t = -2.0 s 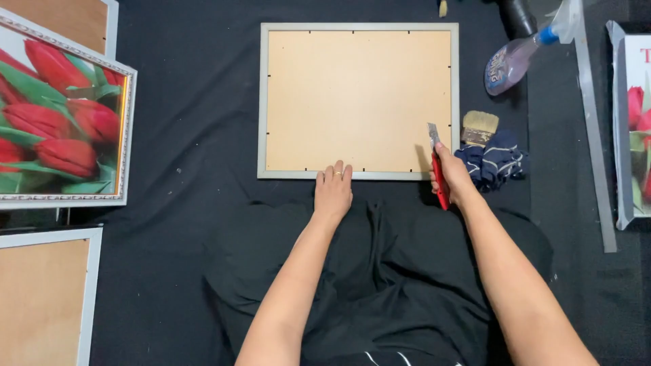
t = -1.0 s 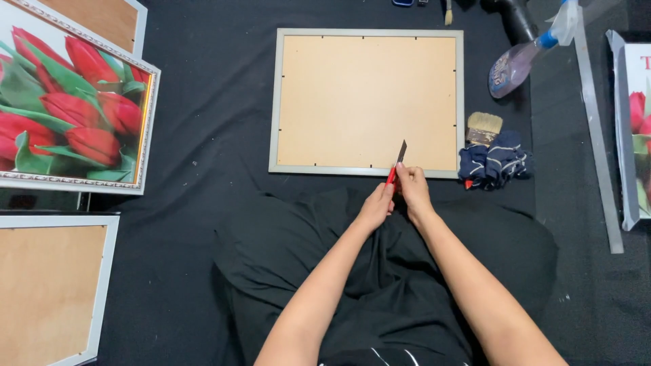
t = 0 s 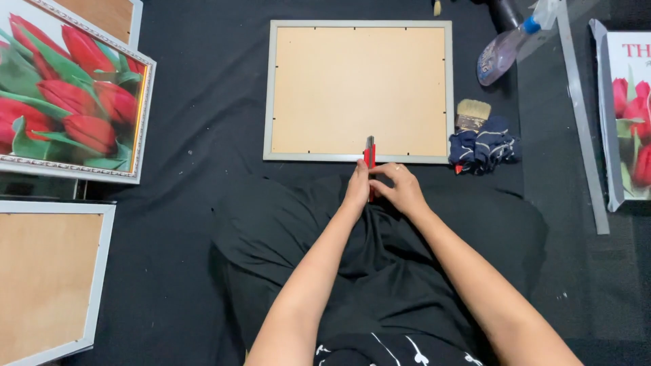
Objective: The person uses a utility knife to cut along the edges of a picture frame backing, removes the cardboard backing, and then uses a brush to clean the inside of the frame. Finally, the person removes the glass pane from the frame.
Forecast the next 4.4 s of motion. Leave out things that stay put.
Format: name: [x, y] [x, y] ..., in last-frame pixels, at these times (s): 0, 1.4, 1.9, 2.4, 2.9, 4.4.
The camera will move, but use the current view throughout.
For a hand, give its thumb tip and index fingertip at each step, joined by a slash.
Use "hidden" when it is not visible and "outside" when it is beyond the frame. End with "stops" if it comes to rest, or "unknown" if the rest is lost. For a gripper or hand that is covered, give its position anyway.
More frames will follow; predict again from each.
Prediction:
red utility knife: [370, 167] [404, 129] [453, 158] [449, 148] [476, 134] [449, 156]
left hand: [361, 155]/[368, 158] [333, 176]/[324, 167] [347, 180]/[337, 164] [346, 169]/[339, 152] [418, 218]/[413, 228] [343, 168]/[343, 170]
right hand: [369, 182]/[370, 171] [401, 122]/[396, 130] [440, 165]/[445, 166] [440, 154]/[448, 152] [460, 137]/[468, 137] [442, 167]/[449, 161]

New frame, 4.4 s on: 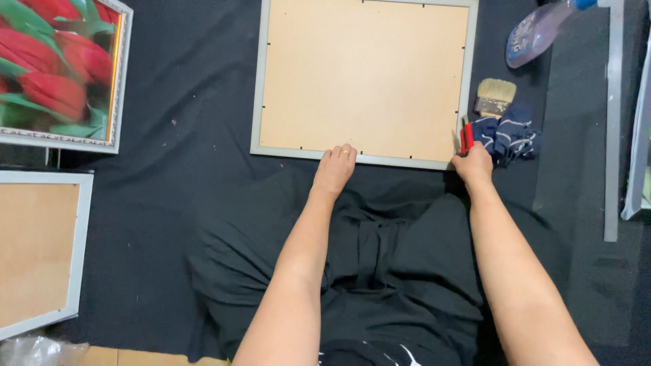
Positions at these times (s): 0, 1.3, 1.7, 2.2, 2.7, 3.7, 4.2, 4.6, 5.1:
red utility knife: [468, 145] [439, 157] [440, 156] [433, 154] [434, 156] [441, 164] [439, 173] [435, 176] [435, 177]
left hand: [350, 153]/[350, 155] [410, 208]/[405, 209] [392, 174]/[398, 164] [390, 174]/[395, 165] [389, 175]/[397, 165] [389, 175]/[397, 165] [386, 175]/[398, 164] [387, 173]/[399, 163] [353, 175]/[354, 146]
right hand: [458, 157]/[467, 151] [433, 158]/[435, 153] [433, 159]/[436, 153] [428, 158]/[430, 152] [428, 161]/[432, 152] [434, 169]/[432, 163] [430, 173]/[429, 172] [428, 176]/[425, 179] [428, 176]/[427, 177]

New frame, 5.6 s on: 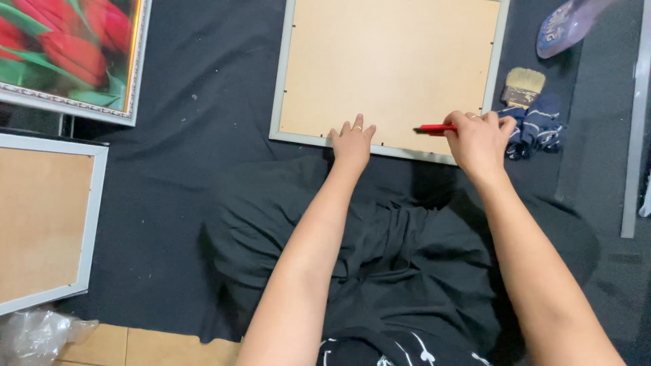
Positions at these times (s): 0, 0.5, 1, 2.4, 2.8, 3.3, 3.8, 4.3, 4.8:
red utility knife: [452, 129] [415, 139] [408, 128] [407, 146] [404, 148] [400, 133] [355, 131] [347, 123] [344, 118]
left hand: [361, 153]/[373, 128] [363, 148]/[371, 130] [363, 144]/[370, 129] [363, 142]/[373, 129] [364, 143]/[373, 128] [343, 150]/[351, 128] [314, 144]/[301, 107] [314, 145]/[304, 110] [309, 144]/[304, 114]
right hand: [450, 132]/[451, 126] [408, 139]/[412, 135] [400, 135]/[402, 129] [403, 143]/[396, 148] [400, 150]/[394, 150] [397, 137]/[394, 128] [352, 131]/[352, 124] [344, 124]/[345, 121] [341, 124]/[341, 115]

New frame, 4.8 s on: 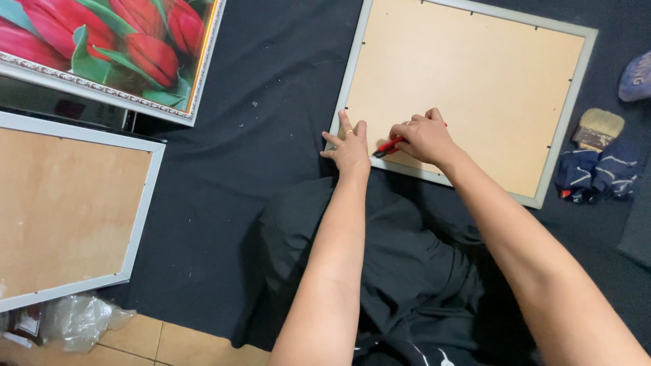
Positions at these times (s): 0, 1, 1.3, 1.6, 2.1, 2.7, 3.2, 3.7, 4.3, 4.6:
red utility knife: [402, 141] [397, 165] [387, 149] [379, 145] [372, 126] [369, 121] [349, 117] [350, 84] [388, 63] [385, 58]
left hand: [361, 164]/[360, 133] [360, 158]/[361, 126] [333, 136]/[329, 118] [332, 138]/[324, 130] [349, 122]/[336, 110] [348, 124]/[339, 111] [345, 123]/[340, 111] [344, 118]/[340, 112] [342, 111]/[340, 105] [344, 112]/[340, 104]
right hand: [398, 147]/[399, 139] [391, 167]/[386, 166] [387, 153]/[387, 146] [376, 145]/[380, 140] [370, 133]/[373, 122] [365, 127]/[366, 112] [337, 106]/[343, 112] [338, 69]/[345, 85] [390, 65]/[390, 56] [389, 60]/[388, 51]

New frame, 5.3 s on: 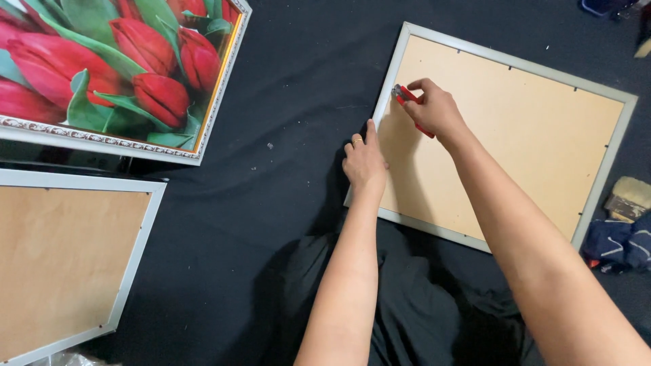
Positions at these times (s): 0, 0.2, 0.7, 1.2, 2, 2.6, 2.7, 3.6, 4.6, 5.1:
red utility knife: [413, 107] [413, 104] [377, 90] [466, 118] [477, 77] [489, 72] [499, 62] [538, 90] [533, 95] [565, 59]
left hand: [387, 167]/[369, 123] [387, 167]/[370, 123] [387, 163]/[370, 121] [402, 162]/[370, 117] stops
right hand: [406, 106]/[409, 90] [405, 97]/[405, 94] [371, 73]/[379, 97] [455, 126]/[472, 101] [476, 77]/[473, 60] [480, 61]/[487, 67] [495, 60]/[494, 66] [527, 81]/[528, 71] [516, 84]/[525, 77] [528, 58]/[547, 64]

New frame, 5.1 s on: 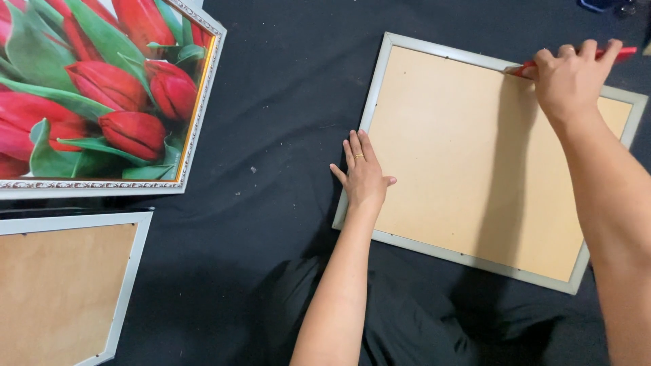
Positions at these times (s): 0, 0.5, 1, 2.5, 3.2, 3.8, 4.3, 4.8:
red utility knife: [565, 61] [590, 95] [592, 135] [611, 114] [630, 83] [585, 184] [578, 176] [573, 172]
left hand: [395, 180]/[359, 133] [394, 178]/[359, 131] [470, 209]/[428, 158] [473, 213]/[429, 159] stops
right hand: [524, 62]/[545, 66] [561, 74]/[579, 82] [583, 127]/[588, 112] [585, 102]/[604, 108] [597, 75]/[601, 82] [579, 193]/[598, 175] [572, 178]/[593, 162] [572, 164]/[601, 157]

